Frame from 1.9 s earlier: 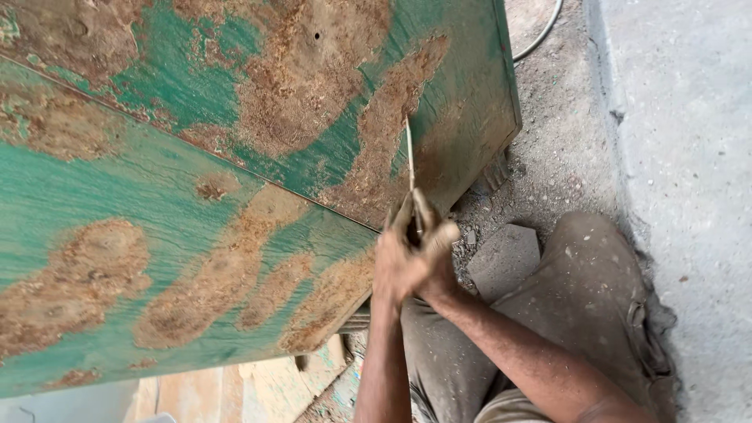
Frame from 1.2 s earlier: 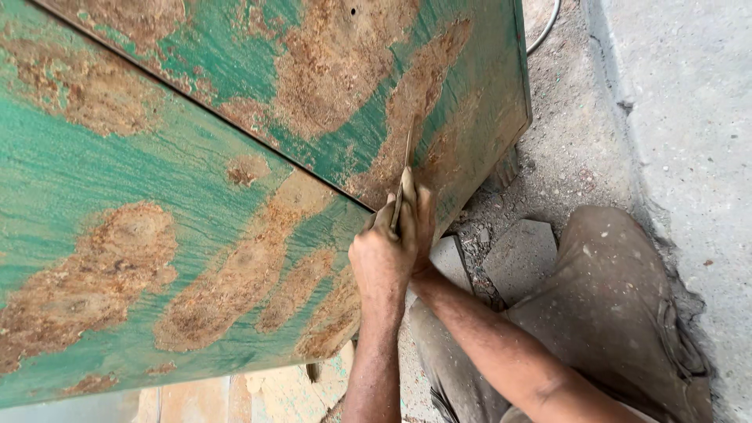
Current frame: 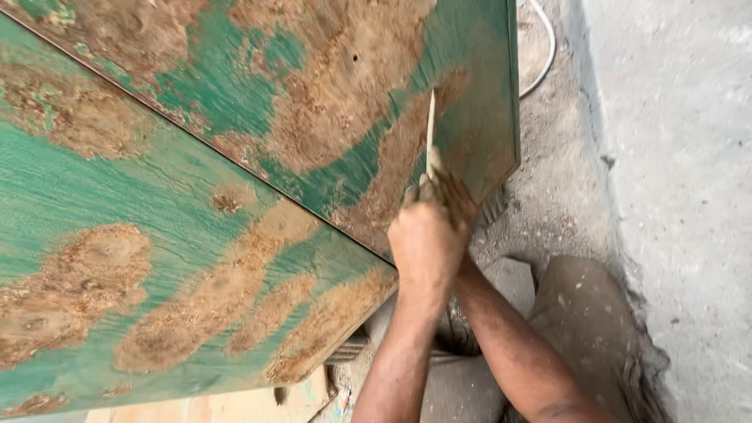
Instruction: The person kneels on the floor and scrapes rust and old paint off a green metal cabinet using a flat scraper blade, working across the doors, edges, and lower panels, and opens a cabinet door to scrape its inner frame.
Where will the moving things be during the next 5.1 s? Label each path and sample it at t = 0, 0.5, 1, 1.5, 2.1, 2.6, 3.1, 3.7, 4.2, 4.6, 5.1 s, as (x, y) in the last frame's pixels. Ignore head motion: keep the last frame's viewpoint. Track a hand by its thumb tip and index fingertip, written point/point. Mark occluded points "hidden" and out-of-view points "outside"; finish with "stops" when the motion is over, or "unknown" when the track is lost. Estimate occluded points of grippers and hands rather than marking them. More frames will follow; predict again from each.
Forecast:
flat metal scraper: (430, 153) (464, 128) (468, 157) (419, 155) (426, 148) (415, 229) (428, 230) (509, 149) (446, 201) (406, 277) (422, 248)
rusty green cabinet door: (335, 100) (335, 100) (335, 100) (335, 100) (335, 100) (335, 100) (335, 100) (384, 177) (393, 195) (382, 180) (382, 180)
left hand: (453, 181)/(438, 159) (475, 172)/(460, 167) (454, 194)/(463, 205) (432, 171)/(435, 174) (438, 143)/(425, 140) (435, 219)/(439, 237) (427, 246)/(421, 275) (395, 262)/(393, 249) (407, 263)/(441, 259) (428, 288)/(426, 298) (428, 264)/(434, 264)
right hand: (426, 161)/(429, 152) (476, 152)/(465, 126) (490, 211)/(485, 195) (449, 174)/(449, 157) (458, 139)/(455, 134) (439, 247)/(441, 233) (409, 271)/(438, 230) (453, 226)/(465, 197) (436, 243)/(460, 208) (408, 307)/(425, 283) (444, 268)/(447, 248)

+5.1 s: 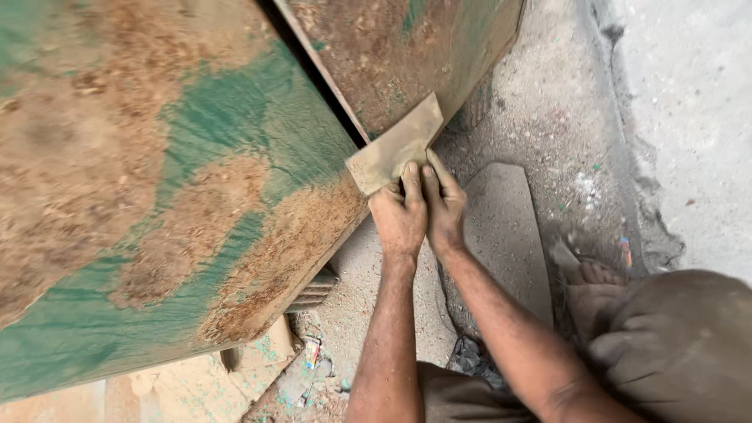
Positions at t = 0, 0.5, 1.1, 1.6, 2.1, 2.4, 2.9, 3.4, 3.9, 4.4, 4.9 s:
flat metal scraper: (399, 153) (393, 155) (393, 136) (400, 151) (398, 105) (418, 83) (416, 82) (422, 10) (432, 72) (427, 77) (431, 97)
left hand: (411, 168)/(416, 172) (408, 154)/(408, 157) (406, 145)/(413, 154) (416, 131)/(416, 131) (422, 115)/(425, 124) (434, 78)/(435, 90) (450, 58)/(437, 54) (439, 48)/(415, 54) (437, 93)/(428, 129) (419, 131)/(415, 144) (449, 128)/(420, 112)
right hand: (427, 176)/(427, 154) (421, 162)/(421, 139) (425, 159)/(416, 151) (433, 132)/(426, 117) (436, 123)/(427, 115) (449, 104)/(435, 99) (454, 70)/(444, 62) (454, 55)/(446, 68) (427, 162)/(457, 120) (405, 174)/(444, 90) (417, 152)/(425, 121)

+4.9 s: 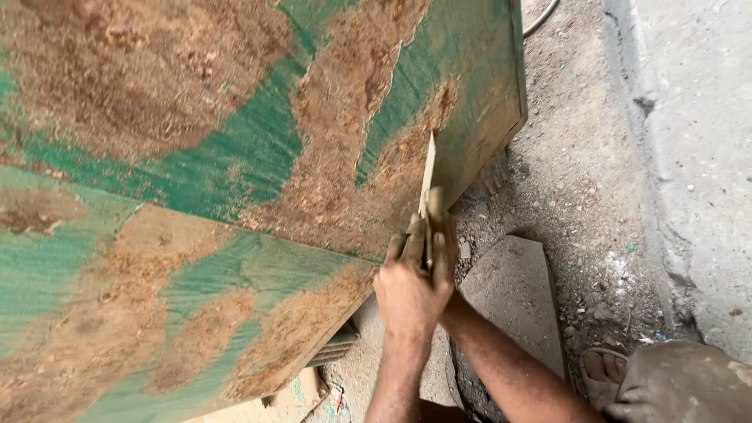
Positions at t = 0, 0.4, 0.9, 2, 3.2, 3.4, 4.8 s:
flat metal scraper: (427, 194) (468, 133) (471, 101) (410, 273) (446, 187) (486, 144) (502, 104)
rusty green cabinet door: (300, 112) (300, 112) (300, 112) (300, 112) (325, 146) (321, 148) (314, 153)
left hand: (441, 227)/(417, 207) (474, 203)/(467, 186) (484, 182)/(468, 178) (413, 303)/(401, 291) (382, 251)/(378, 245) (383, 259)/(380, 256) (397, 258)/(380, 248)
right hand: (414, 244)/(423, 214) (456, 175)/(464, 145) (441, 159)/(451, 135) (418, 293)/(434, 269) (456, 221)/(463, 181) (471, 203)/(482, 168) (483, 169)/(484, 165)

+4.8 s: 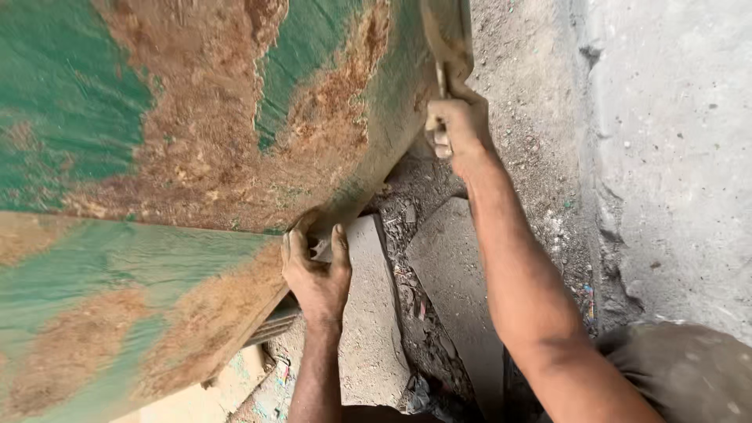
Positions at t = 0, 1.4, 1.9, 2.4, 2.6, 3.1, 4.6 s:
flat metal scraper: (447, 49) (361, 77) (457, 40) (439, 63) (449, 100) (377, 173) (421, 150)
rusty green cabinet door: (217, 106) (199, 147) (232, 143) (233, 147) (227, 124) (233, 128) (230, 77)
left hand: (335, 227)/(316, 217) (431, 119)/(471, 139) (304, 214)/(275, 234) (282, 242)/(269, 253) (274, 239)/(261, 246) (277, 238)/(267, 247) (429, 166)/(434, 178)
right hand: (426, 126)/(428, 121) (440, 114)/(383, 56) (508, 29)/(512, 15) (491, 45)/(488, 39) (490, 78)/(484, 72) (430, 113)/(427, 106) (453, 154)/(449, 145)

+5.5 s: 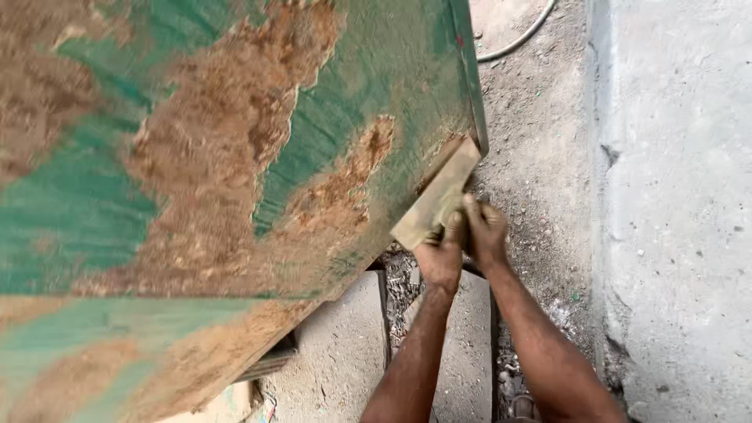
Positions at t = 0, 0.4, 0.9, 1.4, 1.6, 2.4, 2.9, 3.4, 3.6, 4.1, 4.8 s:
flat metal scraper: (442, 200) (440, 197) (431, 194) (432, 196) (433, 185) (443, 209) (426, 164) (439, 199) (444, 250) (376, 227) (379, 255)
left hand: (454, 210)/(439, 199) (448, 209)/(439, 199) (446, 215)/(447, 217) (446, 215)/(439, 206) (445, 217)/(448, 233) (458, 218)/(453, 212) (452, 208)/(434, 198) (457, 230)/(460, 229) (462, 248)/(473, 254) (425, 298)/(452, 294) (357, 357)/(375, 341)
right hand: (469, 179)/(459, 196) (460, 180)/(465, 204) (457, 198)/(454, 221) (458, 175)/(456, 196) (455, 196)/(459, 221) (471, 193)/(472, 216) (472, 218)/(473, 231) (466, 210)/(471, 222) (486, 285)/(477, 270) (410, 236)/(402, 221) (398, 256)/(389, 260)

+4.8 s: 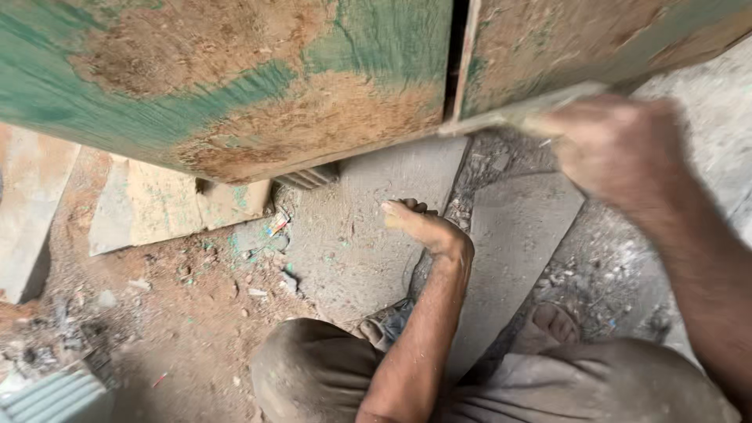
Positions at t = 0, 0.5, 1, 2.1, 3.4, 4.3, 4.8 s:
flat metal scraper: (517, 115) (538, 181) (453, 128) (432, 127) (459, 119) (549, 88) (564, 73)
left hand: (394, 215)/(401, 210) (496, 233)/(510, 209) (461, 159)/(440, 160) (453, 142)/(429, 151) (488, 129)/(482, 130) (568, 107)/(563, 88) (594, 88)/(585, 72)
right hand: (545, 125)/(520, 127) (533, 170)/(527, 155) (426, 167)/(438, 153) (439, 157)/(437, 138) (471, 134)/(452, 133) (563, 109)/(539, 107) (618, 87)/(594, 69)

